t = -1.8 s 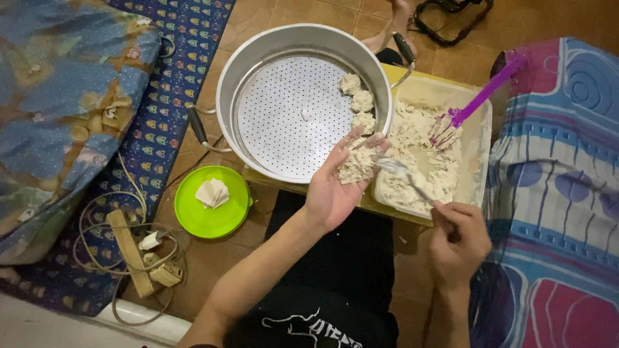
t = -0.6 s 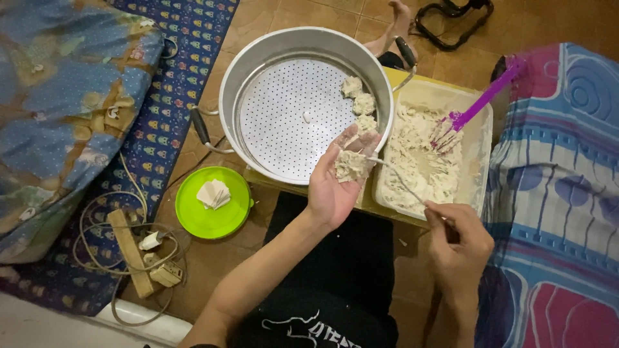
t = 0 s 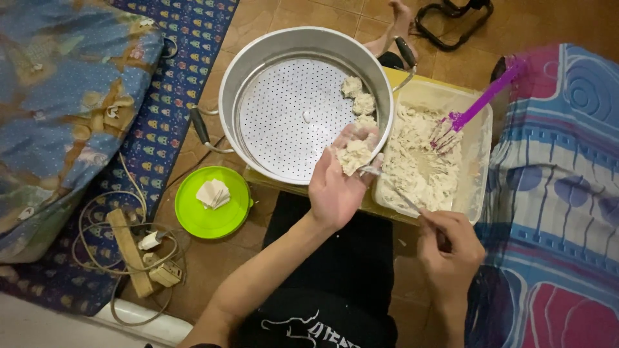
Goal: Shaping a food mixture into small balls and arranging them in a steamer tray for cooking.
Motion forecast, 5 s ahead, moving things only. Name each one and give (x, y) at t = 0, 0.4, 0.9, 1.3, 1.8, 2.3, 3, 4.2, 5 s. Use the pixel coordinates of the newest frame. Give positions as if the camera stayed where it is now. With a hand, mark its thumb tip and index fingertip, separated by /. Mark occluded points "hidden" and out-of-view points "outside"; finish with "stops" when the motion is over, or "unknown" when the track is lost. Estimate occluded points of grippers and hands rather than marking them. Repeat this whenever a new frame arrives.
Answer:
metal fork: (397, 190) (411, 198) (402, 191) (405, 197) (393, 194) (387, 200) (402, 196) (409, 190) (391, 206)
ball of pale food mixture: (353, 157) (354, 161) (361, 155) (352, 155) (348, 157) (348, 160) (359, 163) (358, 169) (355, 163)
left hand: (329, 150)/(351, 125) (329, 154)/(347, 121) (325, 164)/(360, 126) (326, 154)/(344, 116) (332, 160)/(338, 117) (327, 166)/(318, 118) (342, 149)/(340, 118) (352, 168)/(340, 122) (329, 147)/(354, 124)
right hand: (424, 224)/(425, 213) (436, 227)/(439, 219) (431, 228)/(432, 216) (434, 228)/(436, 220) (420, 223)/(423, 217) (410, 227)/(412, 220) (430, 224)/(433, 220) (436, 216)/(441, 212) (421, 229)/(426, 225)

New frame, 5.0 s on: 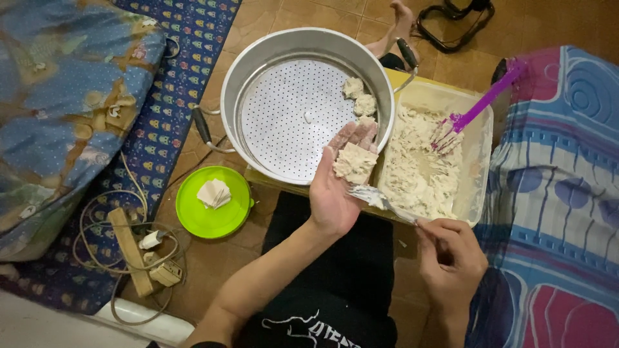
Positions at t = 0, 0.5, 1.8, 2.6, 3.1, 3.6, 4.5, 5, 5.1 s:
metal fork: (391, 207) (422, 194) (440, 160) (446, 189) (395, 201) (420, 200) (411, 196) (390, 215) (385, 212)
ball of pale food mixture: (355, 163) (352, 165) (369, 190) (369, 181) (362, 183) (358, 176) (354, 173) (349, 165) (350, 165)
left hand: (329, 148)/(354, 125) (332, 162)/(352, 124) (373, 181)/(376, 162) (354, 161)/(378, 147) (361, 168)/(371, 149) (352, 166)/(356, 143) (346, 175)/(352, 132) (327, 150)/(344, 125) (327, 146)/(344, 126)
right hand: (421, 230)/(426, 225) (449, 225)/(454, 223) (452, 167)/(454, 165) (462, 208)/(464, 203) (417, 227)/(418, 221) (438, 232)/(440, 224) (436, 225)/(438, 220) (418, 239)/(419, 229) (412, 235)/(414, 230)

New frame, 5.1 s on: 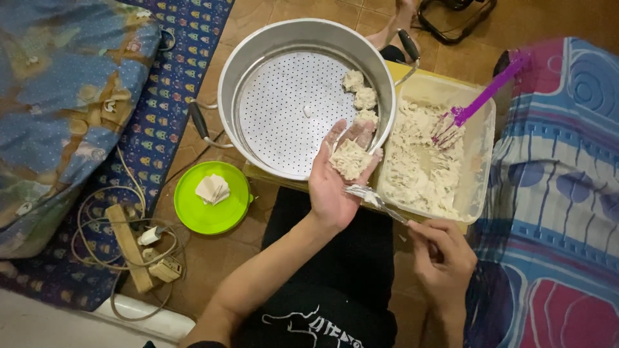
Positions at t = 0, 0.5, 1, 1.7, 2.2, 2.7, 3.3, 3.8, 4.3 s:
metal fork: (386, 208) (418, 193) (413, 200) (401, 204) (385, 197) (456, 177) (442, 152) (444, 155) (406, 170)
ball of pale food mixture: (350, 159) (360, 159) (359, 161) (353, 157) (358, 159) (353, 174) (367, 195) (362, 171) (365, 161)
left hand: (327, 141)/(344, 119) (334, 150)/(348, 140) (340, 154)/(354, 135) (332, 152)/(350, 130) (331, 159)/(357, 133) (349, 178)/(350, 143) (363, 189)/(372, 169) (350, 152)/(368, 141) (350, 137)/(374, 130)
right hand: (413, 231)/(415, 226) (444, 226)/(450, 222) (439, 237)/(439, 223) (429, 237)/(430, 227) (418, 233)/(416, 217) (477, 202)/(481, 190) (456, 157)/(453, 159) (460, 165)/(461, 164) (430, 189)/(431, 183)

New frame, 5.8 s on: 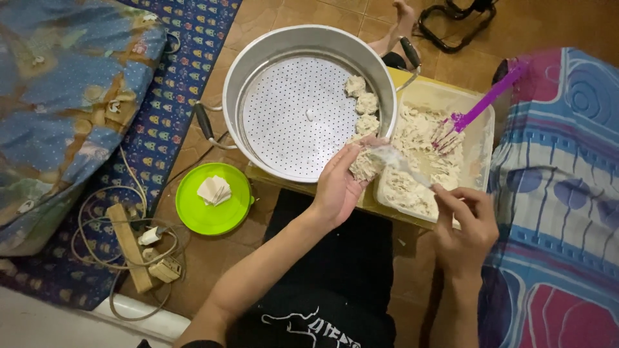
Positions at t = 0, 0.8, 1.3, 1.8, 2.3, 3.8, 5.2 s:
metal fork: (410, 170) (396, 187) (423, 188) (430, 186) (449, 149) (405, 187) (451, 176)
ball of pale food mixture: (366, 164) (360, 146) (360, 148) (348, 152) (352, 166) (371, 171) (351, 160)
left hand: (356, 146)/(371, 136) (335, 144)/(346, 117) (336, 147)/(352, 121) (329, 149)/(347, 128) (336, 154)/(352, 140) (361, 157)/(378, 143) (349, 160)/(354, 141)
right hand: (442, 190)/(435, 183) (427, 213)/(424, 202) (447, 212)/(448, 203) (454, 204)/(455, 200) (460, 154)/(463, 158) (424, 207)/(423, 205) (467, 205)/(469, 198)

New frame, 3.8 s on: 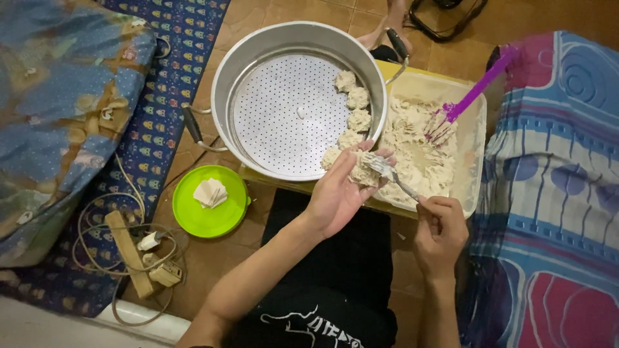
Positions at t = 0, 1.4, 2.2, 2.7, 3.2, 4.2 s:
metal fork: (399, 183) (446, 170) (439, 151) (434, 147) (410, 174) (412, 181)
ball of pale food mixture: (365, 168) (344, 158) (353, 161) stops
left hand: (353, 155)/(371, 139) (342, 158)/(347, 138) (347, 172)/(353, 139) (347, 165)/(356, 138) (334, 146)/(361, 133) (349, 151)/(360, 134)
right hand: (420, 202)/(418, 200) (462, 198)/(464, 192) (457, 158)/(454, 158) (448, 154)/(448, 152) (436, 190)/(430, 183) (433, 203)/(431, 193)

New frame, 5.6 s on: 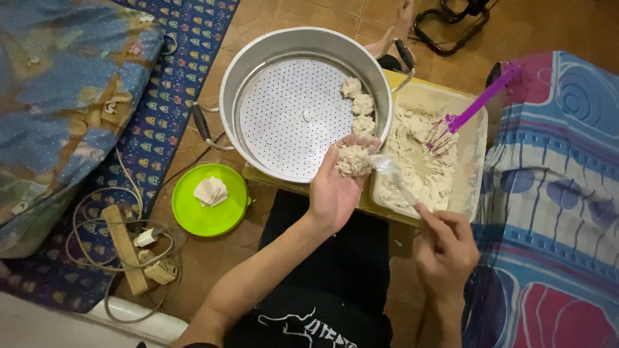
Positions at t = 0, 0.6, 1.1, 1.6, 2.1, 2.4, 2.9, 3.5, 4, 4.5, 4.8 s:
metal fork: (401, 189) (417, 187) (413, 183) (398, 186) (398, 198) (415, 182) (395, 191) (400, 183) (397, 191) (439, 159) (431, 159)
ball of pale food mixture: (354, 160) (350, 155) (365, 144) (360, 147) (354, 153) (367, 150) (360, 154) (360, 156) (357, 157) (363, 178) (361, 177)
left hand: (334, 148)/(357, 136) (332, 145)/(352, 133) (325, 157)/(349, 132) (332, 156)/(352, 126) (329, 153)/(353, 130) (336, 158)/(352, 140) (334, 155)/(355, 130) (339, 155)/(359, 132) (336, 153)/(354, 133) (354, 176)/(362, 156) (352, 169)/(361, 155)
right hand: (426, 226)/(423, 207) (439, 220)/(438, 207) (440, 215)/(437, 199) (431, 223)/(425, 201) (434, 228)/(429, 212) (441, 215)/(440, 202) (432, 229)/(424, 207) (434, 223)/(429, 203) (434, 226)/(427, 207) (463, 180)/(457, 173) (444, 161)/(447, 167)

